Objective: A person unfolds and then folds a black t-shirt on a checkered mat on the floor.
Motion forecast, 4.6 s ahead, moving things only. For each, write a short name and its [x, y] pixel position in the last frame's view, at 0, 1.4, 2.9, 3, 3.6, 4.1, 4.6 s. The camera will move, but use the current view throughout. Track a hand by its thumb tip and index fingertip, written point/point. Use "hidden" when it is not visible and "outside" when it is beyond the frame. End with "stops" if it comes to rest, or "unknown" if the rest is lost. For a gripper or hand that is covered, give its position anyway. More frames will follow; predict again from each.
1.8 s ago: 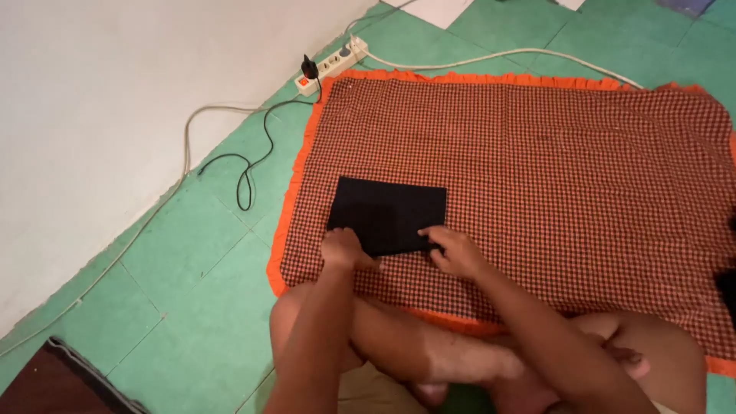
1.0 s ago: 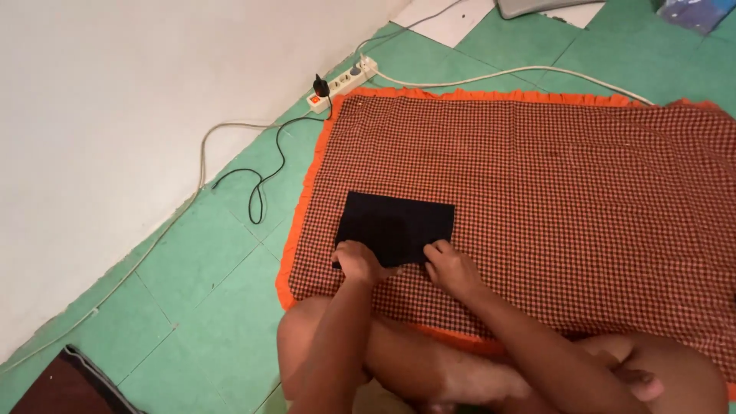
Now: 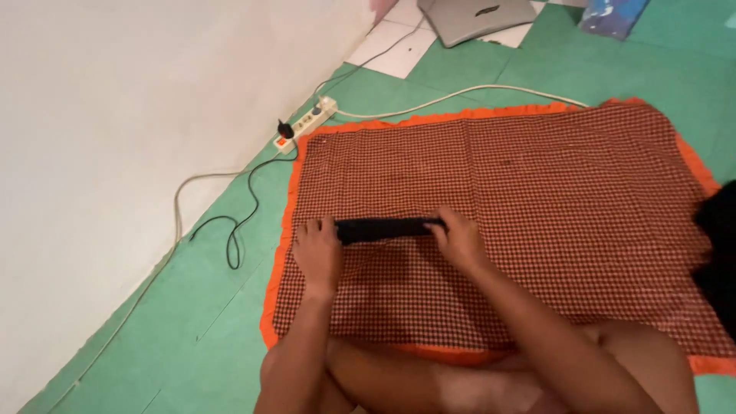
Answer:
folded black t-shirt with white tag: [385, 229] [521, 229] stops
left hand: [334, 229]/[329, 229] [506, 218]/[497, 191] [471, 231]/[459, 202] [437, 222]/[418, 198] [405, 219]/[394, 195] [413, 218]/[403, 196] [484, 262]/[479, 245]
right hand: [432, 226]/[432, 219] [532, 223]/[543, 198] [535, 262]/[546, 209] [536, 262]/[545, 209] [542, 264]/[546, 210] [549, 263]/[561, 209] [499, 220]/[485, 207]

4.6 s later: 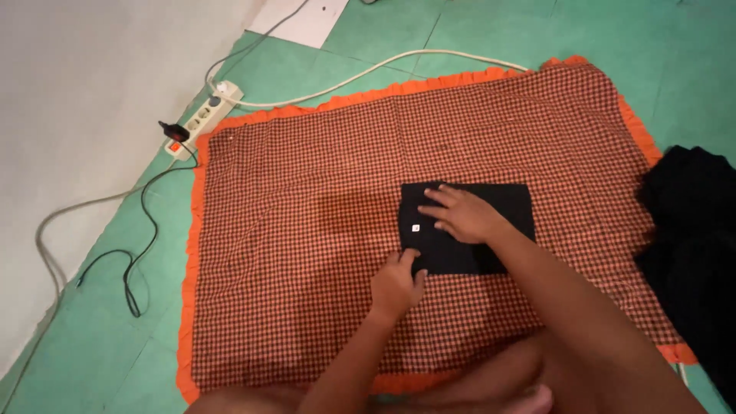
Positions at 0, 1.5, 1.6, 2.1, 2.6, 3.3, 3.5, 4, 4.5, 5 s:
checkered mat with orange frill: [415, 224] [415, 224] [415, 224] [415, 224] [415, 224] [415, 224] [415, 224] [406, 213] [430, 195] [411, 221]
left hand: [424, 273]/[418, 254] [422, 271]/[405, 266] [423, 272]/[406, 271] [412, 259]/[390, 246] [383, 255]/[355, 226] [518, 184]/[512, 150] [533, 191]/[519, 158] [531, 193]/[523, 154] [536, 186]/[520, 155] [530, 194]/[520, 158]
right hand: [437, 224]/[421, 210] [422, 206]/[421, 190] [422, 207]/[421, 190] [460, 197]/[469, 166] [458, 220]/[471, 184] [575, 137]/[607, 112] [587, 117]/[631, 95] [593, 96]/[607, 98] [648, 74]/[667, 43] [534, 98]/[539, 78]

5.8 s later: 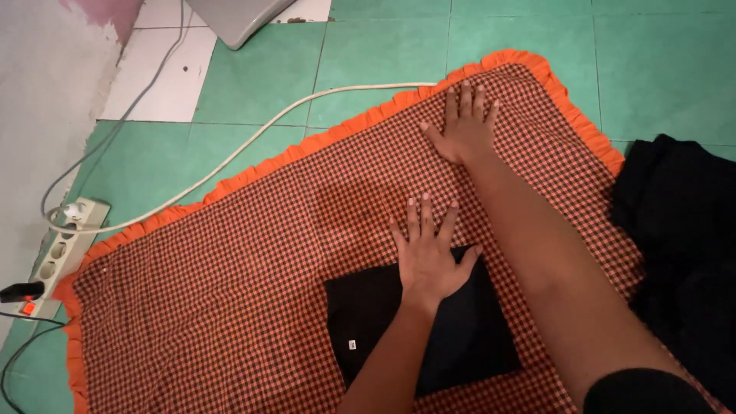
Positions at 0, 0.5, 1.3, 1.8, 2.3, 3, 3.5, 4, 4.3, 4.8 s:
folded black t-shirt with white tag: [432, 324] [432, 324] [432, 324] [432, 324] [413, 320] [416, 334] [496, 322] [569, 169] [503, 147] [514, 144]
left hand: [478, 250]/[454, 205] [446, 246]/[447, 243] [417, 384]/[397, 346] [363, 399]/[328, 384] [374, 392]/[353, 395] [373, 407]/[370, 389] [431, 391]/[419, 369] [493, 125]/[482, 125] [463, 153]/[442, 160] [514, 189]/[491, 194]
right hand: [421, 123]/[451, 90] [446, 208]/[461, 188] [467, 332]/[456, 290] [434, 294]/[426, 266] [373, 306]/[349, 274] [381, 310]/[378, 292] [546, 284]/[532, 266] [616, 94]/[633, 82] [531, 112]/[557, 96] [552, 162]/[570, 127]

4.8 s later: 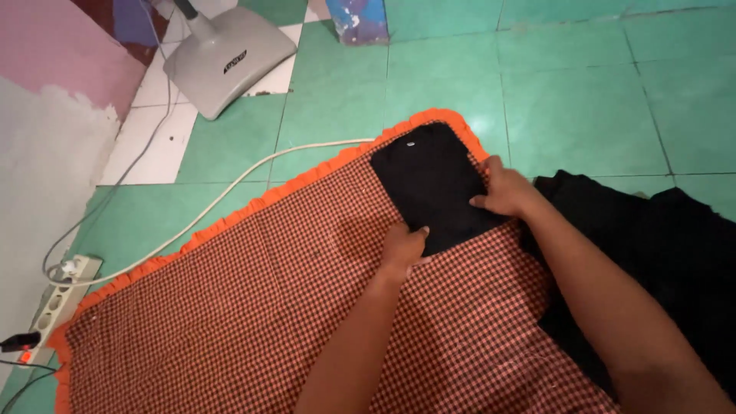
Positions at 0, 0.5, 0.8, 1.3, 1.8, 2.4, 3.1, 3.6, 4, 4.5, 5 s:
left hand: [434, 229]/[422, 232] [442, 239]/[431, 246] [404, 238]/[386, 218] [386, 240]/[358, 215] [374, 239]/[351, 219] outside outside outside/[322, 408] outside outside outside
right hand: [472, 202]/[486, 171] [499, 205]/[503, 189] [443, 216]/[439, 171] [406, 218]/[411, 179] [406, 222]/[413, 190] outside outside outside outside [307, 407]/[294, 408] [321, 384]/[327, 381]

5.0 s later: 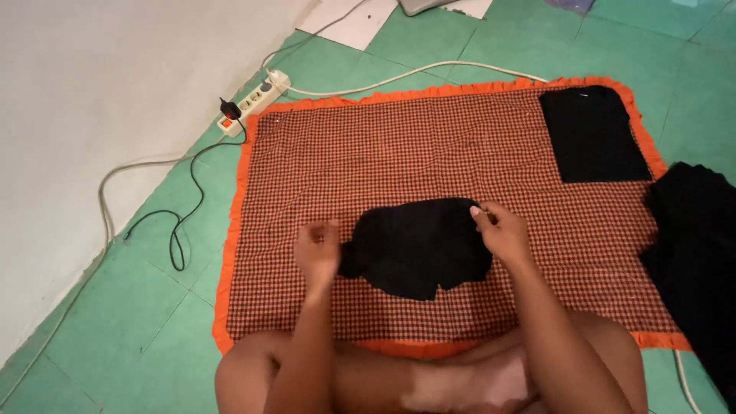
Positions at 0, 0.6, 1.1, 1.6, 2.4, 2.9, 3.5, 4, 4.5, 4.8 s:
black t-shirt: [416, 246] [414, 247] [418, 264] [425, 242] [416, 252] [411, 254] stops
left hand: [335, 220]/[322, 224] [383, 238]/[381, 243] [368, 263]/[361, 248] [332, 233]/[345, 237] [396, 266]/[397, 235] [396, 265]/[395, 245] [381, 257]/[385, 237] [377, 250]/[372, 242] [382, 254]/[376, 249] [388, 249]/[383, 246]
right hand: [474, 208]/[474, 211] [474, 209]/[469, 216] [460, 259]/[465, 248] [509, 214]/[512, 224] [444, 256]/[439, 232] [430, 249]/[431, 243] [431, 239]/[442, 236] [441, 250]/[453, 244] [415, 254]/[407, 235] [415, 255]/[409, 238]

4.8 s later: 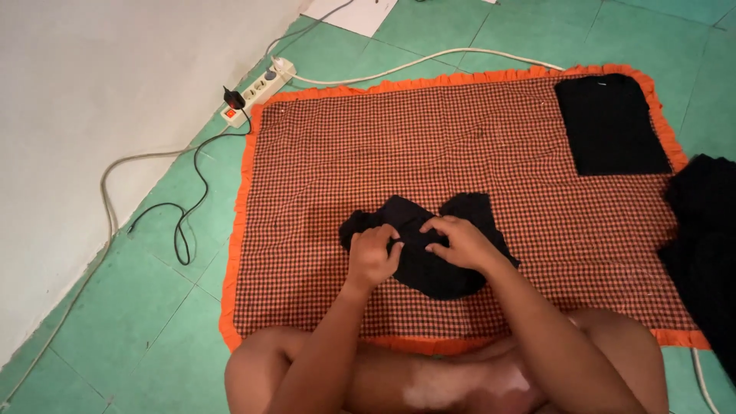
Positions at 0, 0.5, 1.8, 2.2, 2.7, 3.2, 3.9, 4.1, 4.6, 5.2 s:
black t-shirt: [422, 250] [425, 250] [437, 245] [436, 240] [440, 242] [435, 245] stops
left hand: [400, 243]/[395, 240] [408, 245]/[401, 241] [372, 238]/[364, 229] [336, 210]/[338, 212] [381, 248]/[378, 218] [384, 249]/[370, 249] [357, 223]/[347, 205] [354, 214]/[342, 197] [321, 207]/[316, 208] [401, 239]/[402, 221]
right hand: [428, 249]/[421, 231] [429, 248]/[426, 234] [472, 214]/[472, 203] [485, 200]/[486, 184] [489, 200]/[490, 184] [471, 230]/[468, 210] [475, 206]/[474, 199] [477, 209]/[482, 199] [474, 216]/[477, 196] [466, 224]/[461, 213]

